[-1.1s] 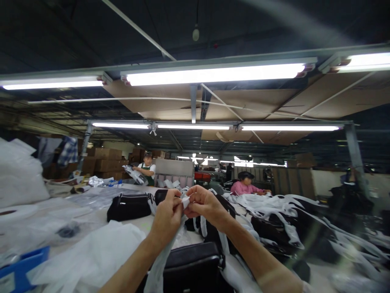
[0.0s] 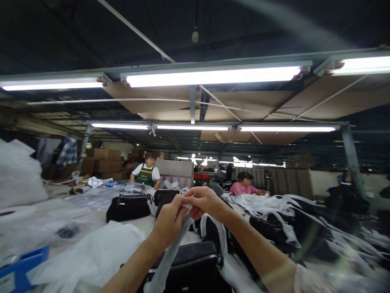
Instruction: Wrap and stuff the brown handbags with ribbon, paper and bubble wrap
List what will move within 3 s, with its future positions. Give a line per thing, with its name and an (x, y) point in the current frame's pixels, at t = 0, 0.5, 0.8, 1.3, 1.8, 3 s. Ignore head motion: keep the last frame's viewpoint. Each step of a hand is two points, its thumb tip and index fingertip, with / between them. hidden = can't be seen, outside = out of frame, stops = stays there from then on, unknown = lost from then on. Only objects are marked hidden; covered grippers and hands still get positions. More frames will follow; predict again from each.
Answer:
dark brown handbag with white-wrapped handles: (185, 268) (185, 268) (185, 268) (185, 268) (185, 268) outside
short white ribbon tie: (187, 205) (189, 193) (194, 193) (197, 193) (187, 188) (187, 188)
left hand: (185, 208)/(187, 208) (182, 200)/(190, 199) (185, 209)/(196, 202) (185, 208)/(199, 195) (179, 206)/(188, 183) outside/(185, 274)
right hand: (184, 200)/(185, 200) (188, 181)/(189, 183) (192, 179)/(194, 180) (197, 176)/(199, 177) (207, 203)/(208, 202) (215, 271)/(210, 271)

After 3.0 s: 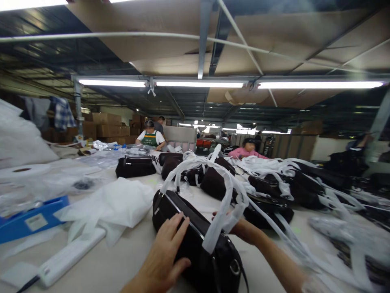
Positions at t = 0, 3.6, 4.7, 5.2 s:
dark brown handbag with white-wrapped handles: (195, 243) (199, 222) (206, 228) (219, 222)
left hand: (184, 259)/(192, 221) (168, 182)/(163, 175) (231, 220)/(240, 222) (238, 221)/(242, 228)
right hand: (219, 219)/(213, 218) (221, 247)/(238, 212) (241, 246)/(250, 204) (254, 203)/(249, 209)

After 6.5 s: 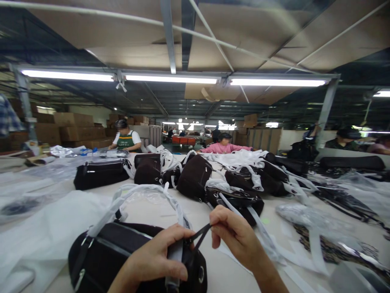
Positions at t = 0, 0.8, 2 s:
dark brown handbag with white-wrapped handles: (131, 258) (132, 257) (111, 273)
left hand: (192, 285)/(198, 239) outside/(199, 246) outside/(198, 251)
right hand: (214, 226)/(214, 229) (215, 252)/(215, 244) (217, 238)/(215, 213)

